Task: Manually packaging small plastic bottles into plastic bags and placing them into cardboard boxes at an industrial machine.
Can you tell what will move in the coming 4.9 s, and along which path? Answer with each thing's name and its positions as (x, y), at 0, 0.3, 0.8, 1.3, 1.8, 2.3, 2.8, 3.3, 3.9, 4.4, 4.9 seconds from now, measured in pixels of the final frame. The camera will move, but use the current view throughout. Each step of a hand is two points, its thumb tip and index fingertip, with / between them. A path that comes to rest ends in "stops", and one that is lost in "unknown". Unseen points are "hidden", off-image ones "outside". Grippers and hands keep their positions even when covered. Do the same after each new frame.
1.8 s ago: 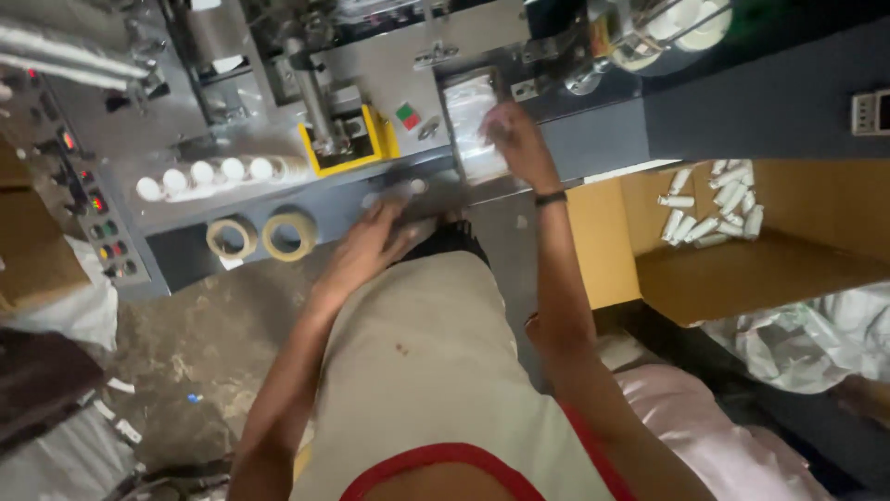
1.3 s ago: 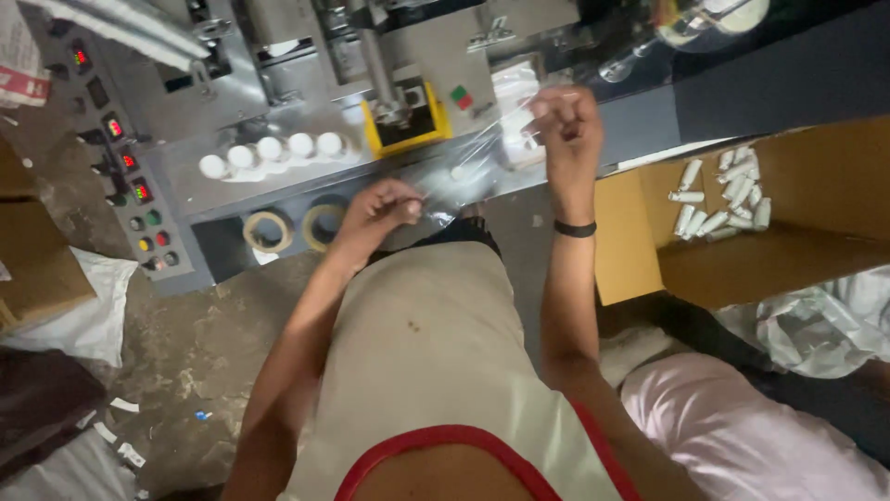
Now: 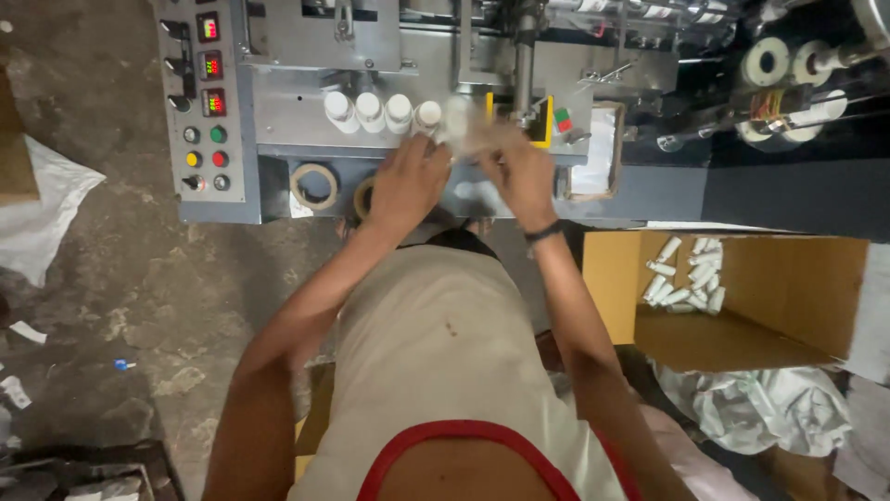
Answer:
white paper cup stack: (458, 120) (458, 120) (463, 120) (460, 116) (458, 120) (453, 120) (456, 125) (442, 199) (467, 177) (479, 205) (513, 256)
clear plastic bag: (460, 122) (471, 119) (440, 139) (462, 103) (465, 102) (458, 110) (461, 117) (442, 199) (468, 173) (484, 197) (506, 245)
left hand: (443, 166)/(442, 157) (459, 150)/(460, 127) (459, 151)/(463, 125) (454, 148)/(462, 124) (440, 162)/(454, 146) (443, 173)/(447, 147) (438, 187)/(445, 153) (433, 197)/(425, 182) (440, 179)/(450, 172) (477, 227)/(480, 174) (488, 243)/(490, 190)
right hand: (481, 155)/(484, 132) (492, 120)/(488, 99) (480, 127)/(477, 100) (477, 109)/(477, 97) (477, 114)/(474, 105) (478, 125)/(474, 122) (471, 141)/(476, 121) (462, 209)/(468, 205) (481, 194)/(488, 186) (498, 196)/(502, 173) (513, 207)/(508, 191)

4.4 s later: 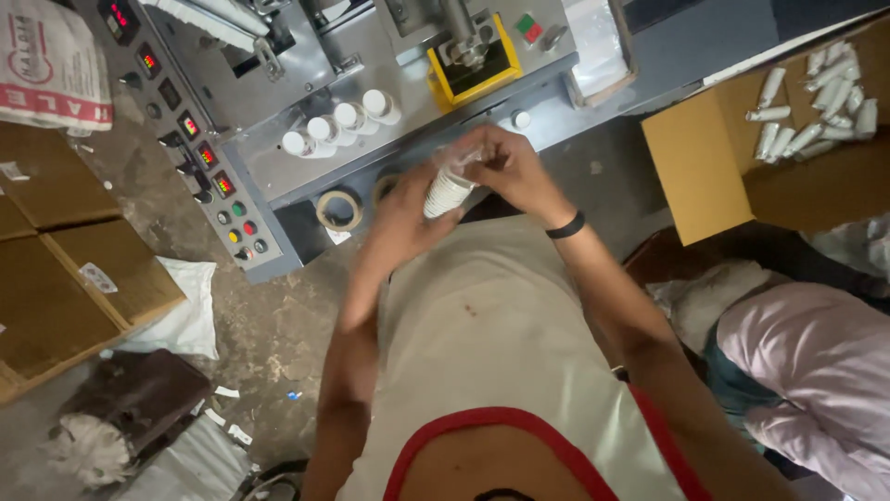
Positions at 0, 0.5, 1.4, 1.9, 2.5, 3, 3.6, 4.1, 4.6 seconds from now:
white paper cup stack: (448, 191) (495, 232) (432, 250) (475, 190) hidden hidden hidden hidden hidden
clear plastic bag: (451, 181) (485, 223) (437, 243) (474, 185) hidden hidden hidden hidden hidden
clear plastic bag: hidden hidden hidden hidden hidden (602, 30) (529, 147) (444, 184) (415, 146)
left hand: (455, 213)/(433, 161) (467, 227)/(456, 171) (433, 202)/(471, 180) (464, 159)/(463, 158) (487, 197)/(476, 181) (499, 205)/(487, 186) (511, 152)/(513, 131) (426, 154)/(419, 173) (419, 161)/(413, 167)
right hand: (466, 173)/(461, 149) (473, 184)/(459, 170) (478, 209)/(453, 202) (460, 208)/(471, 128) (633, 57)/(634, 42) (580, 29)/(594, 34) (530, 97)/(524, 85) (488, 196)/(454, 190) (434, 176)/(435, 167)

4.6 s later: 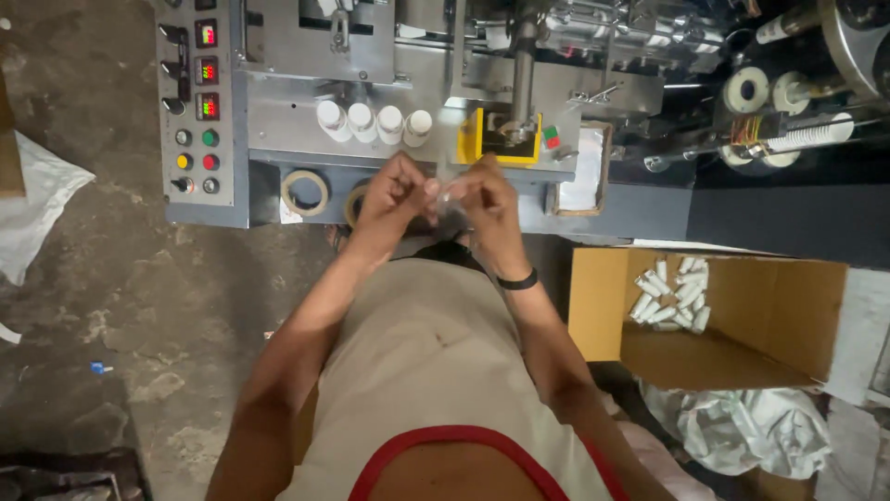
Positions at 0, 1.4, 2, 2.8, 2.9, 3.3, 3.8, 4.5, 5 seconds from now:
white paper cup stack: (417, 128) (418, 151) (420, 212) (673, 272) (740, 285) hidden hidden hidden hidden
clear plastic bag: (445, 174) (423, 139) (423, 203) (673, 272) (740, 285) hidden hidden hidden hidden
clear plastic bag: hidden hidden hidden hidden hidden (593, 146) (611, 140) (486, 169) (438, 161)
left hand: (433, 187)/(426, 190) (405, 200)/(412, 165) (404, 181)/(408, 159) (481, 250)/(480, 228) (488, 255)/(484, 234) (492, 263)/(484, 239) (486, 259)/(484, 235) (465, 190)/(463, 192) (419, 185)/(408, 188)
right hand: (444, 206)/(448, 199) (425, 192)/(427, 182) (444, 178)/(443, 154) (610, 236)/(613, 227) (632, 212)/(638, 189) (590, 152)/(593, 151) (625, 124)/(627, 122) (492, 180)/(505, 181) (446, 199)/(449, 200)

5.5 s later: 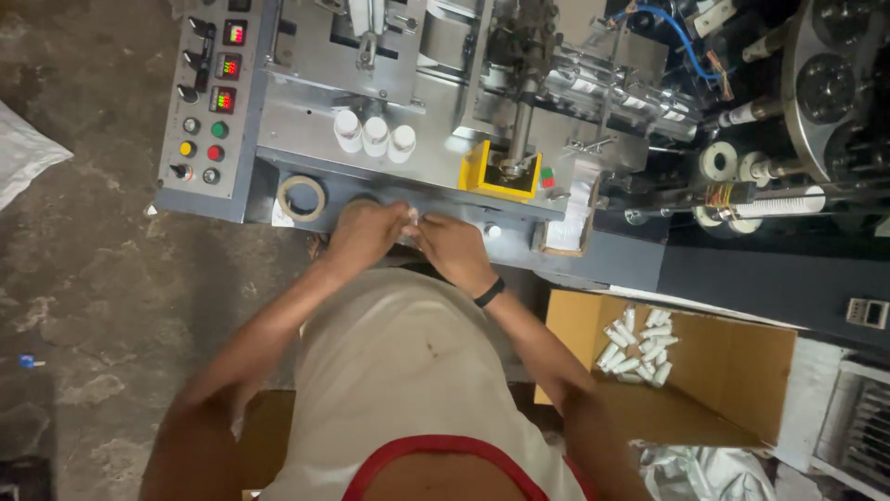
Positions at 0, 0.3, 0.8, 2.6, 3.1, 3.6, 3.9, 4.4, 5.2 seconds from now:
white paper cup stack: hidden hidden hidden hidden hidden (597, 228) (489, 220) (495, 184) (447, 204)
short white cup stack: (494, 232) (494, 232) (494, 232) (540, 247) (615, 252) (561, 244) (522, 237) (440, 224) (431, 230)
clear plastic bag: (412, 223) (412, 116) hidden hidden hidden hidden hidden hidden hidden
left hand: (403, 219)/(401, 217) (399, 167)/(409, 149) (395, 230)/(399, 199) (541, 256)/(543, 235) (604, 247)/(603, 246) (560, 222)/(568, 217) (462, 199)/(458, 180) (439, 220)/(439, 209) (424, 209)/(432, 204)
right hand: (410, 233)/(422, 236) (431, 133)/(431, 121) (393, 251)/(397, 242) unknown

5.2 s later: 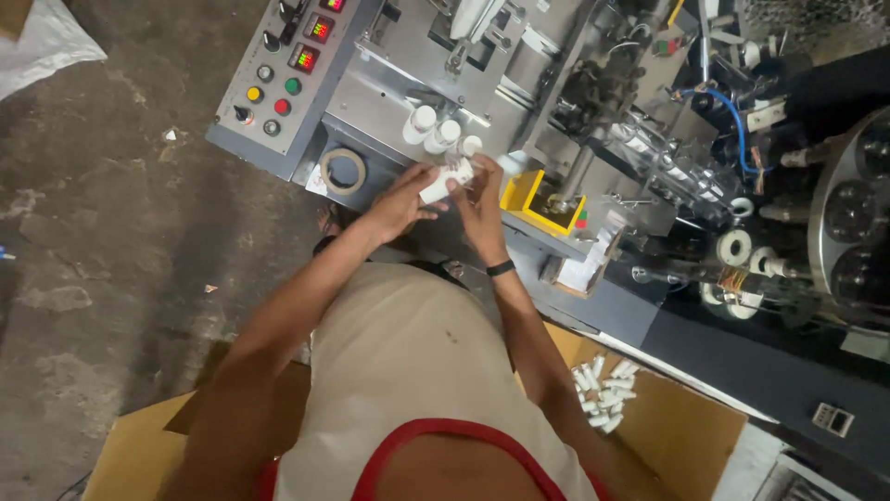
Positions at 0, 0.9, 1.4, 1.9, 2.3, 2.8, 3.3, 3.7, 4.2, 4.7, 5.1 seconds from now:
white paper cup stack: (452, 177) (467, 147) (486, 148) (486, 148) (486, 148) (486, 148) (486, 148) (486, 148) (486, 148) (486, 148) (489, 132)
short white cup stack: (432, 192) (429, 187) (503, 250) stops
clear plastic bag: hidden hidden hidden hidden (598, 240) (593, 242) (615, 236) (587, 214) (546, 216) (491, 233) (531, 132)
left hand: (430, 172)/(438, 172) (423, 175)/(425, 176) (450, 257)/(439, 245) (438, 274)/(433, 270) (455, 276)/(443, 272) (461, 282)/(449, 276) (583, 261)/(580, 243) (574, 230)/(563, 231) (547, 206)/(535, 215) (494, 227)/(494, 228) (485, 166)/(504, 149)
right hand: (454, 181)/(479, 157) (461, 159)/(477, 141) (491, 248)/(506, 240) (535, 252)/(546, 248) (589, 247)/(600, 247) (592, 248)/(597, 246) (640, 237)/(648, 237) (612, 227)/(610, 228) (547, 226)/(552, 223) (497, 233)/(494, 242) (516, 153)/(526, 138)

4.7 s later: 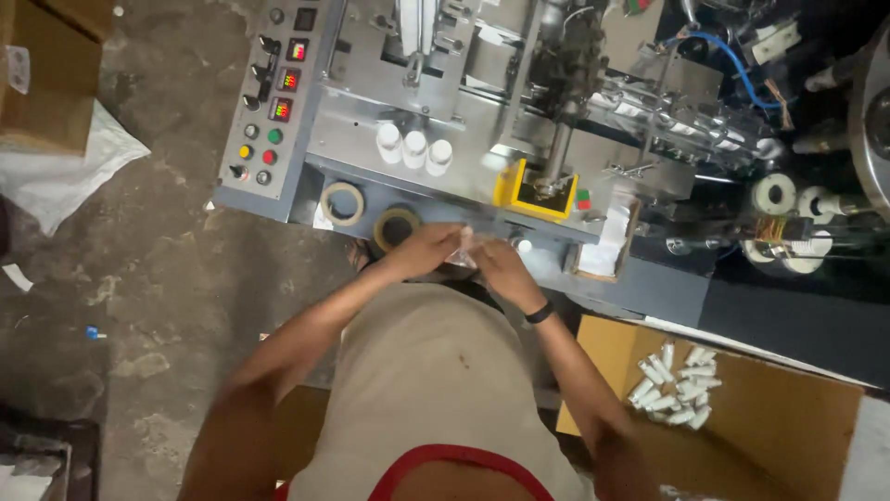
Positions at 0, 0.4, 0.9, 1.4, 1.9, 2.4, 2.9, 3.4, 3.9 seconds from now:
white paper cup stack: (439, 156) (442, 150) (449, 188) (455, 249) (537, 267) hidden hidden hidden hidden
clear plastic bag: (464, 248) (479, 141) (451, 184) (471, 245) (564, 280) hidden hidden hidden hidden
clear plastic bag: hidden hidden hidden hidden hidden hidden (641, 295) (665, 308) (607, 310)
left hand: (462, 242)/(464, 243) (435, 185)/(448, 165) (434, 231)/(437, 201) (438, 210)/(448, 216) (557, 258)/(557, 259) (547, 348)/(541, 327) (526, 345)/(516, 331) (648, 337)/(645, 306) (616, 299)/(591, 302)
right hand: (472, 246)/(475, 255) (468, 165)/(476, 147) (452, 234)/(459, 213) (503, 219)/(499, 213) (559, 296)/(583, 264) (675, 315)/(684, 309) (657, 279)/(660, 280) (674, 298)/(683, 303) (614, 316)/(616, 314)

